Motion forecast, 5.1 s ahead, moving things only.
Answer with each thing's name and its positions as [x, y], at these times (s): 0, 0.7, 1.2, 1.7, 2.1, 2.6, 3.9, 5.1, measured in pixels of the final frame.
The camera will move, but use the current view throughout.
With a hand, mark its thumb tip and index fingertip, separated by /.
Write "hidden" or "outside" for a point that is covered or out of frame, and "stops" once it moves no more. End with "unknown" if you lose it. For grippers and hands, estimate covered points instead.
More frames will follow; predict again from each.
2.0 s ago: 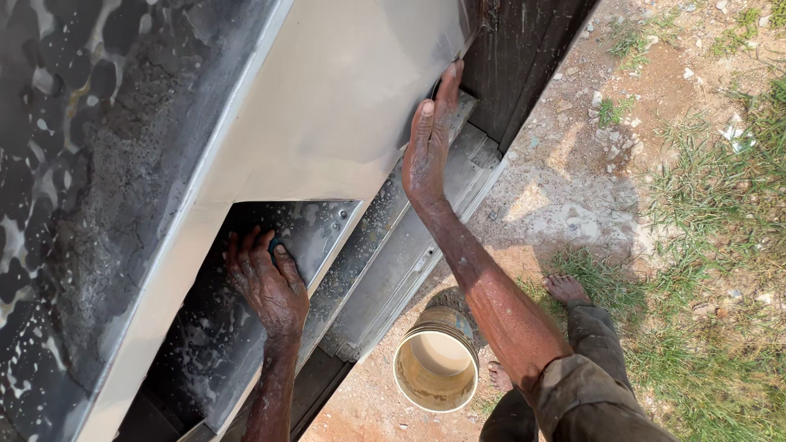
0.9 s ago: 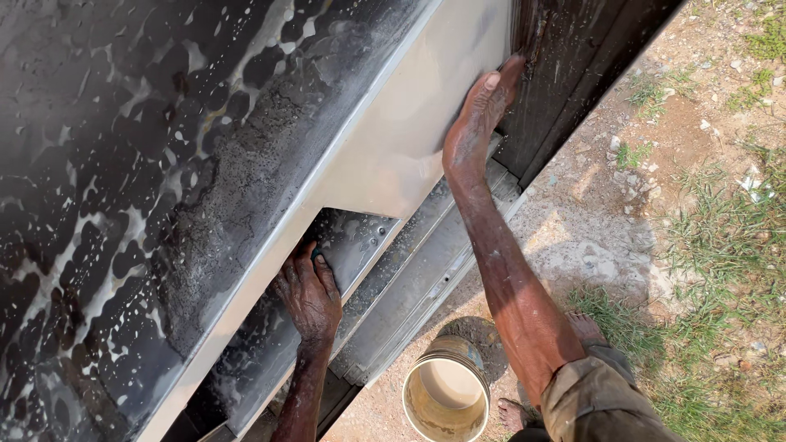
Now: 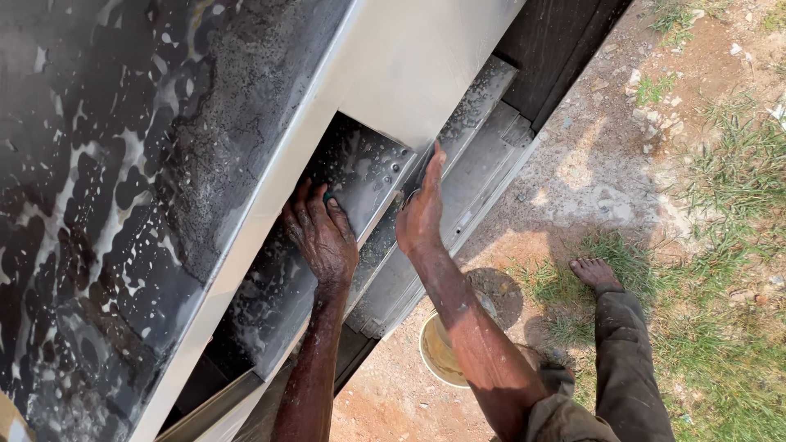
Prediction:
dark grey sandpaper piece: [414, 176] [517, 60] [544, 18] [437, 217] [476, 316] [478, 343] [474, 346] [583, 276]
small green rag: [328, 196] [325, 198] [326, 205] [315, 207] [326, 221] [404, 346] [432, 360] [476, 78]
left hand: [332, 201]/[321, 185] [331, 207]/[319, 189] [329, 214]/[314, 195] [320, 217]/[308, 201] [328, 228]/[316, 214] [401, 343]/[398, 334] [426, 357]/[426, 342] [462, 125]/[494, 84]
right hand: [444, 146]/[437, 131] [538, 56]/[503, 56] [550, 9]/[510, 11] [455, 204]/[437, 206] [480, 310]/[473, 292] [482, 330]/[481, 319] [439, 318]/[435, 306] [595, 277]/[588, 269]

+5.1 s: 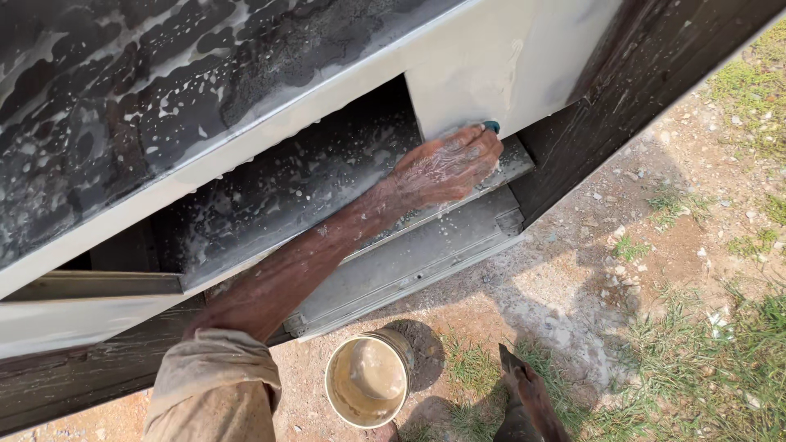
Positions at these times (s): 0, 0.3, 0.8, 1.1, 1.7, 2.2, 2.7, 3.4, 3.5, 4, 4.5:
dark grey sandpaper piece: [508, 362] [518, 362] [530, 361] [539, 362] [525, 345] [533, 254] [544, 113] [543, 30] [553, 64] [546, 128] [517, 41]
small green rag: [490, 128] outside hidden hidden hidden hidden [403, 219] [394, 226] stops
left hand: [467, 157]/[500, 136] [499, 48]/[540, 6] [549, 84]/[597, 49] [512, 130]/[562, 103] [466, 198]/[491, 188] [545, 173]/[552, 149] [413, 217]/[424, 203] [395, 223]/[410, 199] stops
right hand: [517, 366]/[515, 359] [524, 363]/[518, 365] [538, 365]/[533, 367] [546, 366]/[539, 373] [526, 332]/[530, 330] [499, 161]/[510, 152] [531, 126]/[555, 116] [518, 104]/[572, 79] [515, 104]/[570, 78] [528, 117]/[565, 97] [502, 119]/[551, 98]

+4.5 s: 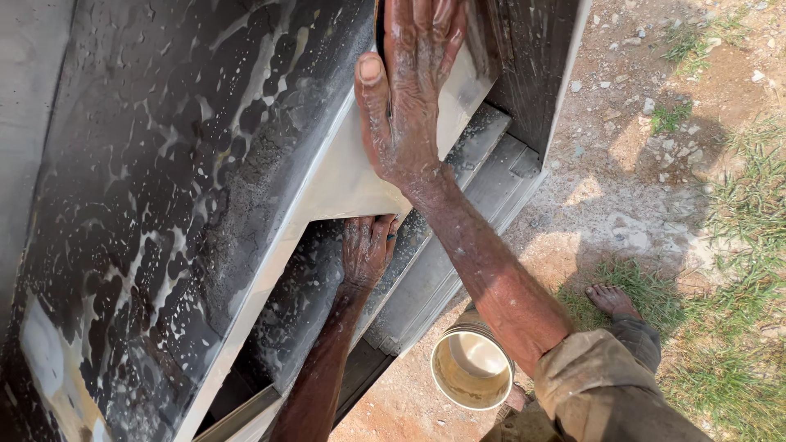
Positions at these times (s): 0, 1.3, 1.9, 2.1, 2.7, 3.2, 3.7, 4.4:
dark grey sandpaper piece: [379, 27] [379, 29] [386, 24] [468, 106] [560, 230] [631, 254] [622, 277] [494, 183]
small green rag: [391, 237] [390, 239] [390, 236] [389, 241] hidden hidden hidden [408, 221]
left hand: [393, 232]/[392, 211] [391, 233]/[388, 208] [391, 232]/[389, 210] [391, 227]/[386, 208] [444, 23]/outside [442, 128]/[480, 86] [375, 231]/[389, 215] [428, 209]/[420, 192]
right hand: [414, 105]/[449, 54] [398, 103]/[428, 43] [409, 103]/[438, 48] [451, 121]/[479, 74] [580, 216]/[576, 204] [642, 243]/[623, 239] [639, 259]/[619, 267] [495, 197]/[508, 169]

